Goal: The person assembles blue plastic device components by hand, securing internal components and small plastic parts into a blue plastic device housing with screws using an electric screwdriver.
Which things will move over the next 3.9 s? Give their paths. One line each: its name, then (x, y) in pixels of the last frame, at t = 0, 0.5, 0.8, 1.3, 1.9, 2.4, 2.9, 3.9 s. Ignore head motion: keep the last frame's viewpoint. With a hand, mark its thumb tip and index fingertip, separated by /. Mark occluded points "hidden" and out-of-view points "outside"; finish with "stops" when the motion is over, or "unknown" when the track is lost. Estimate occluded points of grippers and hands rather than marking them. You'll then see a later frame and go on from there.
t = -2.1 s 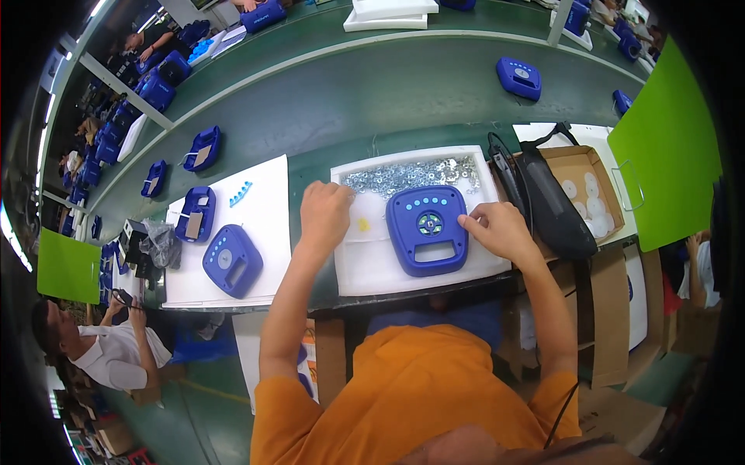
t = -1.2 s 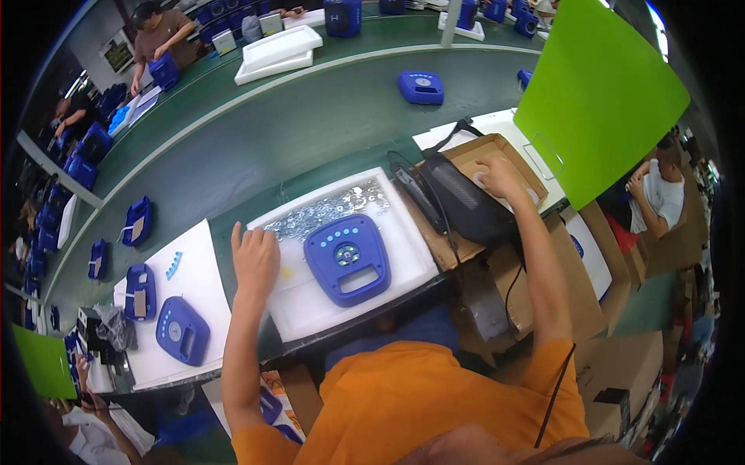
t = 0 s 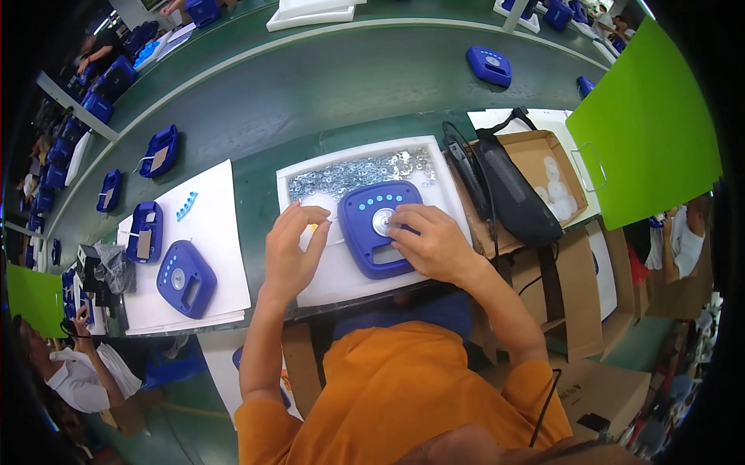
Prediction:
right hand: (399, 240)/(395, 231) (423, 166)/(425, 162) (422, 161)/(425, 160) (402, 220)/(404, 217) (407, 224)/(407, 216) (419, 234)/(421, 228) (385, 271)/(392, 248) (384, 272)/(395, 246)

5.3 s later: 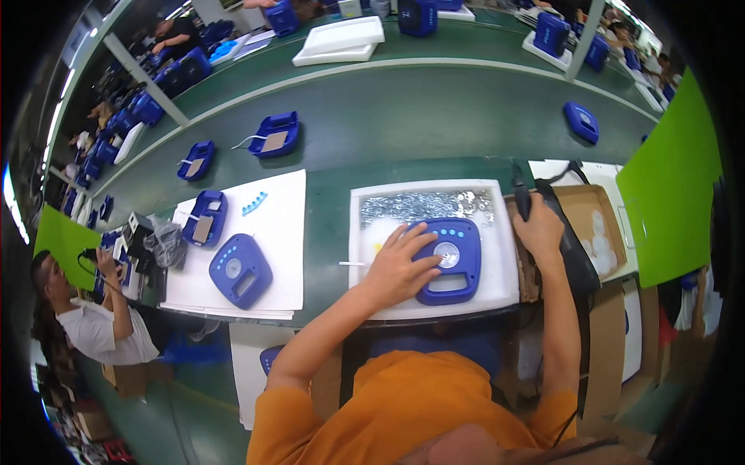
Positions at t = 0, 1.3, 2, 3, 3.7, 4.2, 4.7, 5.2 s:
blue plastic device housing: (445, 260) (434, 257) (435, 257) (452, 260) (454, 160) (471, 126) stops
blue plastic device housing: (275, 135) (275, 135) (275, 135) (275, 135) (275, 135) (307, 128) (322, 159) (411, 246)
black electric screwdriver: (523, 202) (486, 217) (470, 210) (506, 198) (519, 208) stops
translucent white plastic disc: (446, 255) (437, 251) (437, 252) (454, 256) (453, 153) (473, 119) stops
left hand: (435, 272)/(438, 259) (435, 271)/(441, 257) (432, 269)/(438, 257) (428, 292)/(428, 277) (419, 200)/(420, 185) (304, 162)/(301, 149) (307, 150)/(307, 152) (381, 197)/(391, 209)
right hand: (520, 212)/(534, 199) (451, 210)/(469, 201) (430, 213)/(444, 212) (505, 201)/(519, 200) (480, 236)/(484, 234) (464, 240)/(468, 240) (466, 242)/(469, 235) (452, 246)/(458, 220)

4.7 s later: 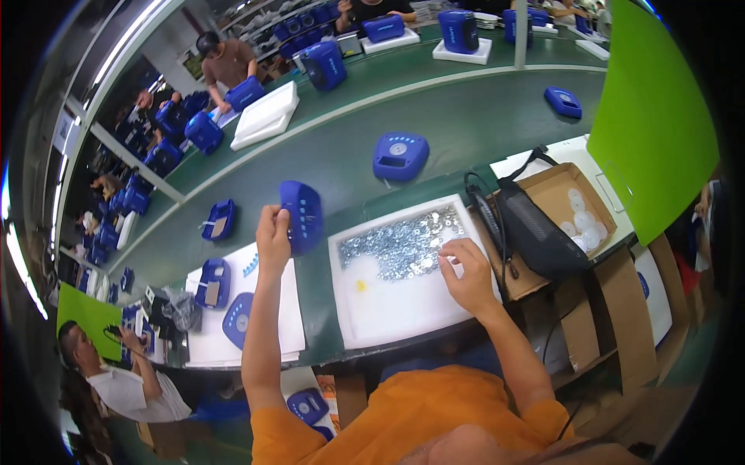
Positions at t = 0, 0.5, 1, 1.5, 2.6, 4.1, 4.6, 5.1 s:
blue plastic device housing: (300, 216) (375, 277) (417, 280) stops
translucent white plastic disc: hidden hidden hidden hidden (575, 194) (418, 275) stops
left hand: (283, 212)/(284, 214) (340, 241)/(357, 249) (344, 281)/(347, 278) (345, 261)/(346, 262) (337, 260)/(337, 261) (359, 278)/(359, 279) (357, 282)/(357, 283) (374, 275)/(373, 276)
right hand: (440, 261)/(441, 253) (415, 269)/(417, 243) (447, 260)/(456, 264) (462, 250)/(470, 248) (572, 201)/(574, 197) (453, 229)/(452, 224) (450, 219)/(453, 216) (424, 277)/(423, 274)

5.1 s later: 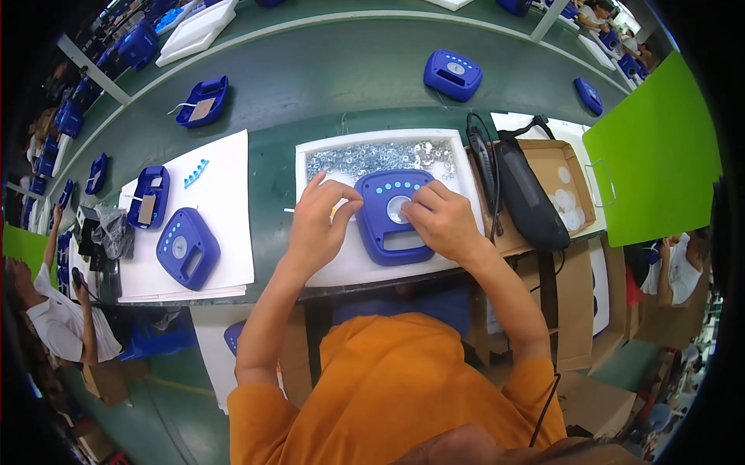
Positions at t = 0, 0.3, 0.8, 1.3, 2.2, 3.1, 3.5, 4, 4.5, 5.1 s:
black electric screwdriver: (484, 170) (484, 170) (484, 170) (484, 170) (484, 170) (484, 170) (484, 170) (484, 151) (543, 193) (443, 169)
left hand: (355, 201)/(354, 201) (371, 201)/(371, 199) (390, 212)/(397, 210) (370, 206)/(391, 199) (364, 215)/(389, 208) (364, 215)/(389, 209) (370, 219)/(389, 216) (371, 214)/(391, 214) (375, 214)/(394, 212) (380, 219)/(397, 215)
right hand: (409, 214)/(410, 210) (413, 222)/(409, 213) (434, 220)/(435, 213) (413, 243)/(414, 228) (399, 256)/(407, 235) (397, 258)/(408, 237) (405, 252)/(414, 229) (477, 170)/(493, 159) (547, 174)/(544, 164) (414, 164)/(431, 156)

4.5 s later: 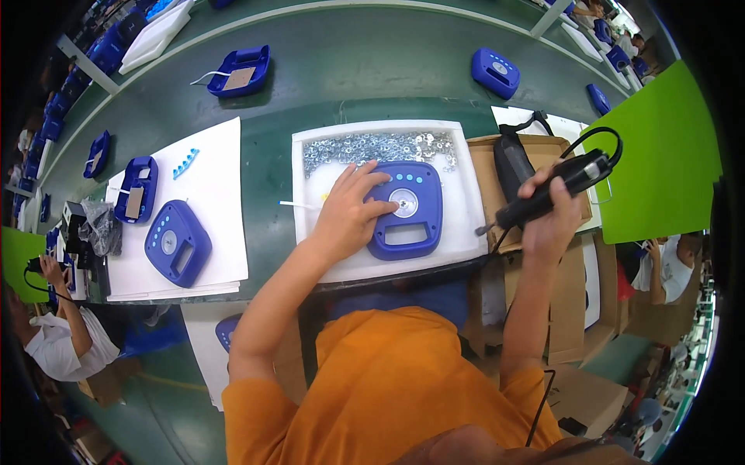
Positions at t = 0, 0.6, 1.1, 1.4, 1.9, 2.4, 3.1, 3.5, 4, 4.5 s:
blue plastic device housing: (403, 210) (397, 211) (395, 211) (394, 210) (401, 211) (414, 211) (447, 195) (437, 41) (471, 51) (471, 51)
blue plastic device housing: (239, 72) (239, 72) (239, 72) (239, 72) (239, 72) (239, 72) (239, 72) (239, 72) (289, 69) (340, 118)
black electric screwdriver: (552, 191) (473, 163) (441, 156) (446, 159) (444, 157) (501, 139) (492, 160) stops
translucent white plastic disc: (403, 203) (400, 203) (397, 204) (397, 204) (403, 204) (414, 205) (448, 187) (434, 32) (467, 43) (467, 43)
left hand: (375, 206)/(394, 205) (379, 211)/(398, 207) (380, 211)/(397, 208) (380, 211)/(397, 208) (378, 211)/(395, 209) (371, 207)/(391, 206) (377, 246)/(378, 228) (362, 80)/(361, 63) (271, 94)/(272, 91) (288, 101)/(294, 103)
right hand: (553, 172)/(549, 161) (423, 157)/(440, 148) (395, 167)/(410, 156) (395, 160)/(408, 161) (395, 167)/(412, 153) (489, 125)/(498, 125) (458, 181)/(465, 174) (446, 188)/(449, 185) (438, 190)/(440, 187) (434, 174)/(441, 149)

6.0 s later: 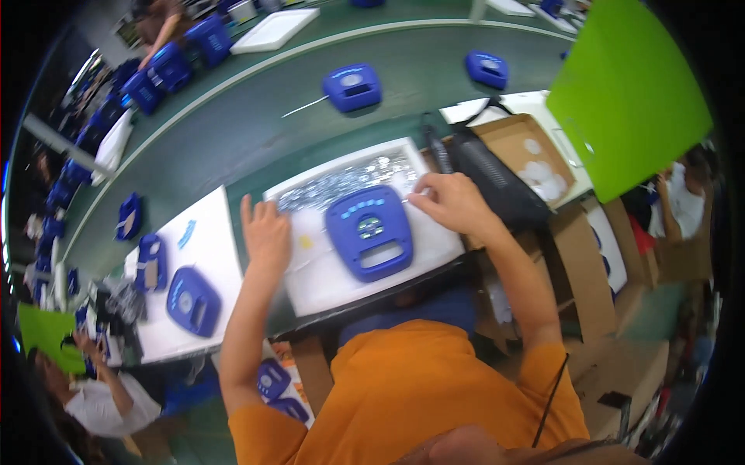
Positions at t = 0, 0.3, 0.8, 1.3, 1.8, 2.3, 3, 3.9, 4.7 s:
translucent white plastic disc: hidden hidden (528, 147) (472, 145) (371, 227) stops
left hand: (282, 223)/(281, 222) (278, 223)/(278, 223) (281, 218)/(282, 217) (294, 228)/(295, 227) (308, 233)/(309, 233) (306, 234)/(308, 234) (306, 234)/(309, 234) (362, 222)/(366, 219) (354, 239)/(363, 231)
right hand: (411, 199)/(420, 196) (461, 164)/(464, 166) (528, 149)/(528, 144) (479, 140)/(479, 137) (375, 216)/(377, 207) (410, 175)/(414, 172) (405, 177)/(409, 177) (393, 221)/(395, 216) (398, 232)/(405, 229)

